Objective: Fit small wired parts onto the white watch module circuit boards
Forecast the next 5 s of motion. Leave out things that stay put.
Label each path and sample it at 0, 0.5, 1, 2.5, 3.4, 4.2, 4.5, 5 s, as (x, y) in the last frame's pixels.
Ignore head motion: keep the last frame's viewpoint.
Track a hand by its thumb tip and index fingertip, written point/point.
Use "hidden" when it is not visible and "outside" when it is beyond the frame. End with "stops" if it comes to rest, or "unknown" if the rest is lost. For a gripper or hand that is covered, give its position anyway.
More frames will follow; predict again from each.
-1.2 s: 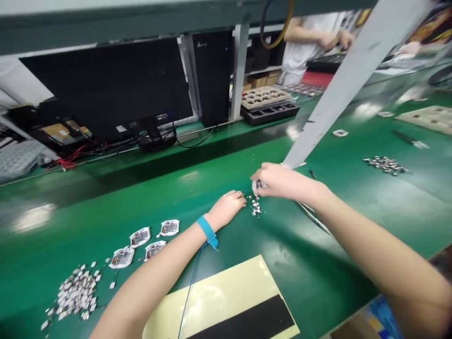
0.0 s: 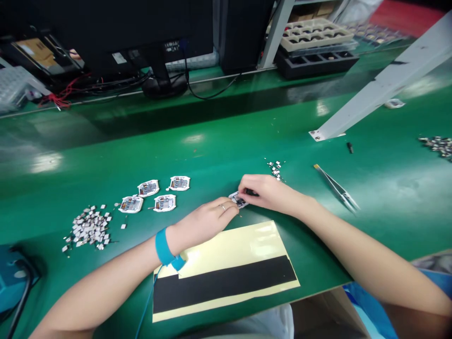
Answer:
thin black stick tool: (251, 192) (256, 191) (261, 193) (275, 186) (255, 195) (255, 186) (268, 175) (375, 159)
left hand: (231, 215)/(237, 213) (238, 200)/(240, 199) (239, 200)/(240, 199) (244, 202)/(241, 199) (237, 201)/(240, 201) (238, 202)/(240, 198) (226, 197)/(242, 178) (240, 213)/(252, 189)
right hand: (243, 193)/(244, 195) (244, 205)/(237, 189) (244, 206)/(239, 191) (260, 179)/(251, 183) (251, 196)/(253, 197) (247, 192)/(254, 195) (260, 180)/(258, 182) (360, 153)/(368, 148)

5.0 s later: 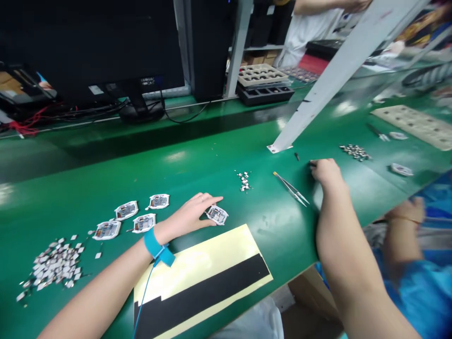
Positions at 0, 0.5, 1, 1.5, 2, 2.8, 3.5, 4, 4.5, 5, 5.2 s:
white watch module with circuit board: (217, 215) (210, 204) (155, 228) (163, 225) (164, 232) (157, 229) (154, 229) (162, 224) (165, 229) (145, 208) (143, 212)
thin black stick tool: (312, 166) (306, 177) (306, 177) (306, 177) (306, 177) hidden hidden hidden hidden hidden hidden
left hand: (217, 222)/(225, 199) (212, 213)/(212, 192) (166, 240)/(145, 206) (169, 238)/(152, 198) (170, 243)/(160, 201) (169, 241)/(141, 203) (168, 242)/(138, 201) (173, 236)/(150, 198) (175, 239)/(158, 201) (148, 223)/(124, 183) (149, 229)/(128, 191)
right hand: (304, 162)/(308, 158) (257, 170)/(253, 167) (170, 223)/(167, 222) (174, 219)/(178, 226) (164, 224)/(175, 228) (161, 211)/(157, 220) (157, 213)/(151, 218) (168, 214)/(171, 215) (161, 221)/(169, 221) (287, 189)/(294, 186) (293, 183)/(296, 189)

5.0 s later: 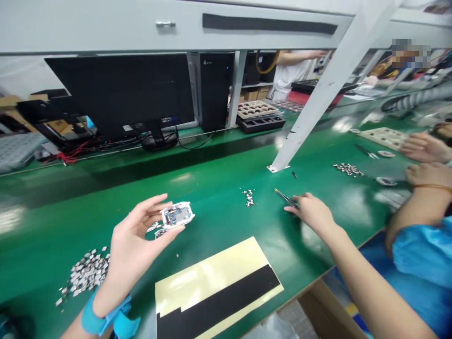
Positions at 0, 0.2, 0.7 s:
white watch module with circuit board: (177, 215) (176, 217) (151, 231)
metal tweezers with white tips: (290, 202) (285, 198) (176, 216)
left hand: (179, 226)/(164, 197) (181, 230)/(167, 202) (161, 246)/(135, 215)
right hand: (286, 204)/(292, 201) (290, 199)/(294, 204) (177, 244)/(168, 232)

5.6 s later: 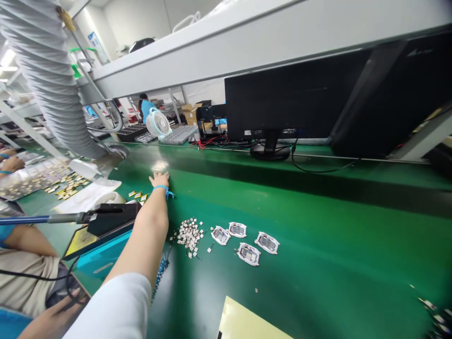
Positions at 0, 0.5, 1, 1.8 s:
white watch module with circuit board: (160, 168) (151, 185) stops
white watch module with circuit board: (220, 235) (220, 230) (247, 237) (301, 308)
left hand: (180, 172)/(178, 169) (213, 245)/(227, 220) (248, 272)/(246, 211) unknown

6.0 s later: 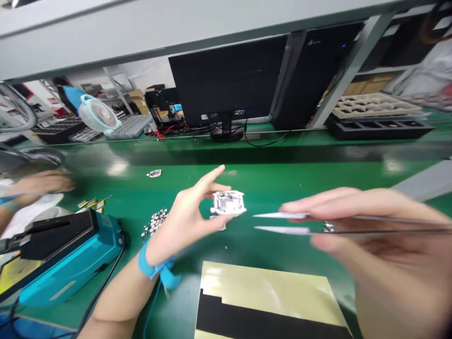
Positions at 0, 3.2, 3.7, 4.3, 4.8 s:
white watch module with circuit board: (228, 202) (234, 180) (203, 167) (196, 168) (196, 168)
white watch module with circuit board: hidden (231, 211) (231, 211) (241, 198) (252, 230)
metal tweezers with white tips: hidden hidden hidden (355, 200) (345, 243)
left hand: (227, 215)/(223, 168) (236, 191)/(229, 186) (211, 167)/(210, 162) (242, 210)/(237, 174) (258, 255)/(240, 184)

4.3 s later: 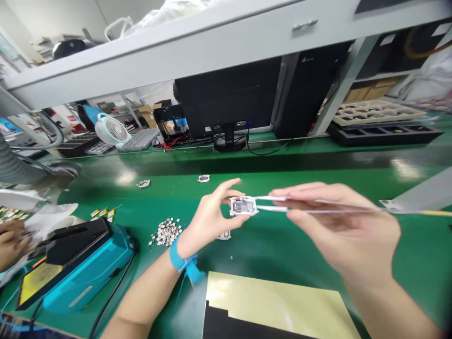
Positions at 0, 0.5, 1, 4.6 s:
white watch module with circuit board: (244, 205) (251, 233) (251, 233) (242, 181)
metal tweezers with white tips: (343, 206) (332, 244) (332, 251) hidden
left hand: (245, 217)/(240, 183) (259, 258)/(240, 192) (261, 262)/(249, 212) (246, 190)/(240, 188)
right hand: (288, 212)/(294, 200) (293, 252)/(299, 235) (296, 257)/(301, 241) unknown

